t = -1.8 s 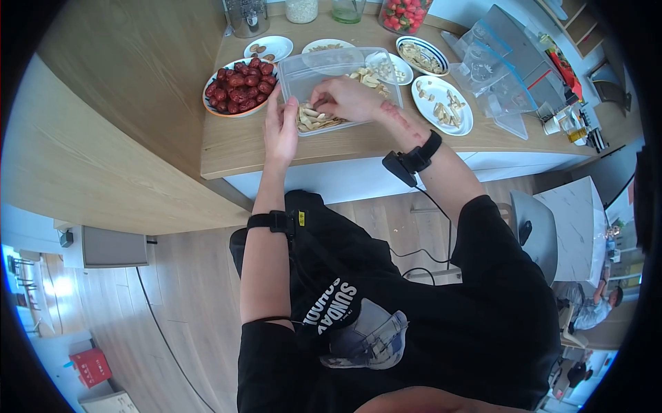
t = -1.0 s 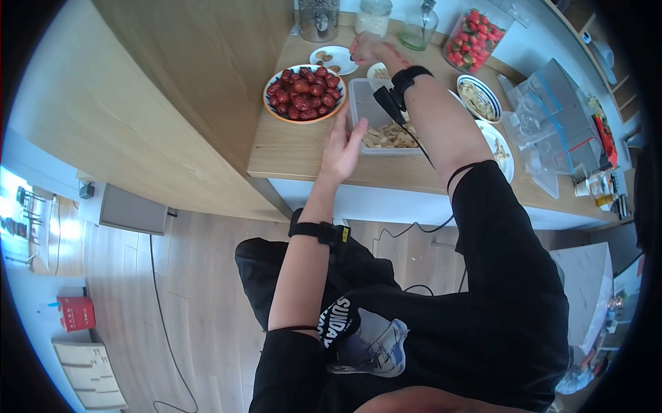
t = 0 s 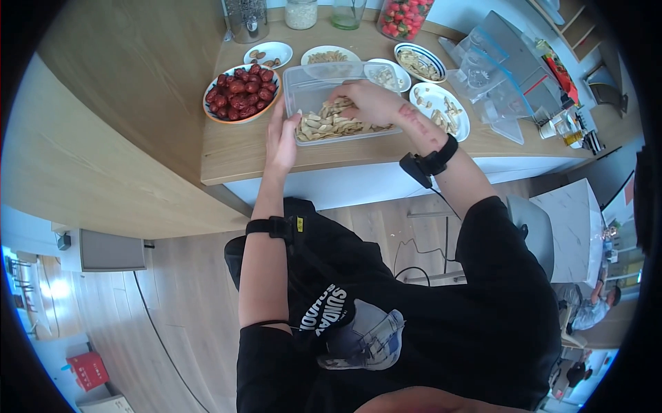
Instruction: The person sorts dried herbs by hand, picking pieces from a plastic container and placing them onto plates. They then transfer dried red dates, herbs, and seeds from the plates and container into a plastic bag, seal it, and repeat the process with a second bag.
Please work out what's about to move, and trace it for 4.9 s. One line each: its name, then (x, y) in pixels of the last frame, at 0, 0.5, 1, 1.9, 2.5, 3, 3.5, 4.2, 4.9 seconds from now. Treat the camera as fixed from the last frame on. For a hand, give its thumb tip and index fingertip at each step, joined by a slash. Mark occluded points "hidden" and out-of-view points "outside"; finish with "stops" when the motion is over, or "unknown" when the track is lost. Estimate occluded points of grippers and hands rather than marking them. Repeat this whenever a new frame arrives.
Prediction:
few small white seeds: hidden hidden hidden hidden hidden hidden hidden (324, 90) (380, 83)
right hand: (347, 114)/(335, 98) (319, 134)/(309, 115) (315, 130)/(307, 118) (326, 119)/(323, 114) (323, 113)/(318, 111) (314, 120)/(312, 116) (300, 122)/(299, 116) (322, 80)/(313, 88) (300, 132)/(303, 128)

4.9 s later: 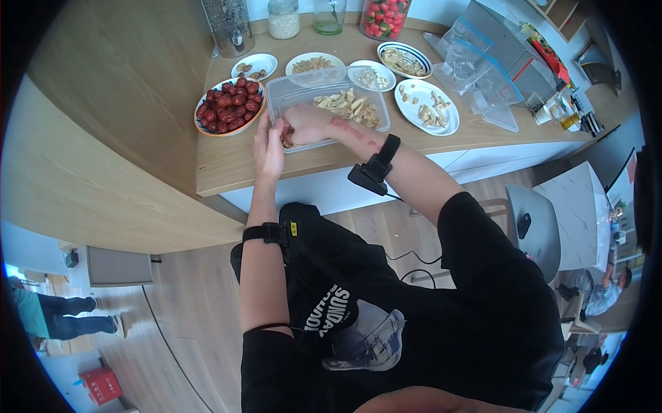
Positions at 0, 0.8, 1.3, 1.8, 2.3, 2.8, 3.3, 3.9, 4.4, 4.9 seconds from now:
few small white seeds: (362, 84) (404, 78) hidden hidden hidden hidden hidden hidden hidden hidden
right hand: (287, 139)/(290, 134) (405, 66)/(398, 65) (392, 70)/(381, 73) (377, 102)/(368, 94) (382, 100)/(371, 88) (393, 96)/(389, 85) (349, 120)/(342, 118) (352, 131)/(351, 125) (358, 137)/(353, 132) (345, 143)/(347, 138)

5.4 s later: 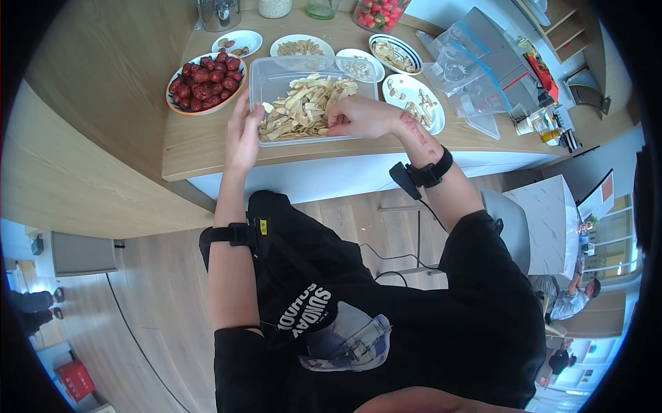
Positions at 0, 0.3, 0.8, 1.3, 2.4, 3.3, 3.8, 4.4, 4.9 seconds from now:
thin pale herb slice: hidden (333, 130) (385, 45) (384, 44) hidden hidden hidden hidden hidden
right hand: (333, 133)/(339, 129) (333, 133)/(334, 134) (377, 48)/(374, 52) (376, 50)/(373, 47) (344, 93)/(335, 86) (343, 101)/(340, 94) (345, 117)/(343, 114) (348, 115)/(343, 112) (341, 124)/(339, 113)

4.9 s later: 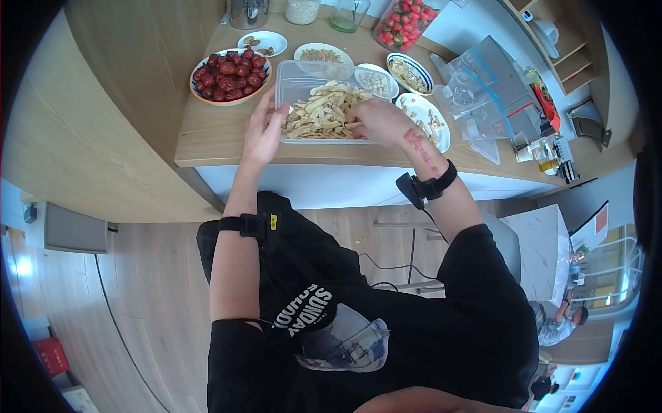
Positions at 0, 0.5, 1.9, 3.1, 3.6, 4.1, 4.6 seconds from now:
left hand: (287, 105)/(277, 84) (287, 105)/(276, 85) (286, 105)/(277, 84) (283, 104)/(282, 86) (284, 104)/(284, 86) (277, 104)/(278, 89) (263, 104)/(266, 93)
right hand: (356, 132)/(356, 123) (360, 120)/(358, 123) (382, 102)/(378, 98) (380, 115)/(376, 121) (377, 119)/(375, 115) (382, 117)/(375, 120) (398, 110)/(384, 125)

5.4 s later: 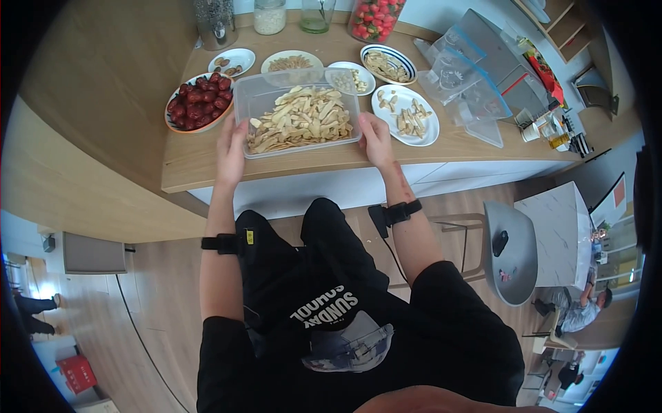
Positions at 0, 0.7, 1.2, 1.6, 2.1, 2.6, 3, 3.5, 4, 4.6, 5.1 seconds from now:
left hand: (242, 122)/(237, 109) (256, 125)/(246, 105) stops
right hand: (358, 115)/(357, 133) (357, 117)/(358, 123) (336, 115)/(329, 109) (331, 104)/(332, 101) (330, 99)/(326, 96) (312, 82)/(311, 97) (305, 110)/(319, 107) (321, 94)/(320, 95) (323, 118)/(325, 113) (310, 106)/(320, 106) (307, 110)/(311, 114)

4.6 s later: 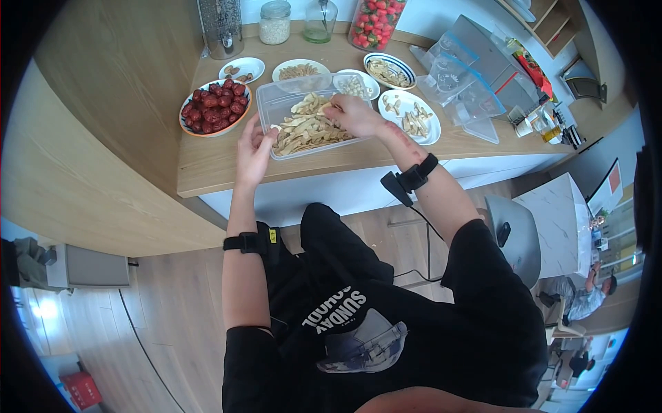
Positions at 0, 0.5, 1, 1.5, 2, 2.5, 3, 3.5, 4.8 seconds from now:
long tan herb slice: hidden hidden hidden hidden hidden hidden (334, 111) (339, 109) (407, 111)
right hand: (326, 110)/(333, 110) (323, 114)/(325, 118) (320, 128)/(331, 120) (327, 121)/(327, 119) (323, 121)/(324, 120) (315, 130)/(318, 125) (323, 106)/(317, 114) (334, 95)/(325, 106) (412, 91)/(406, 90)

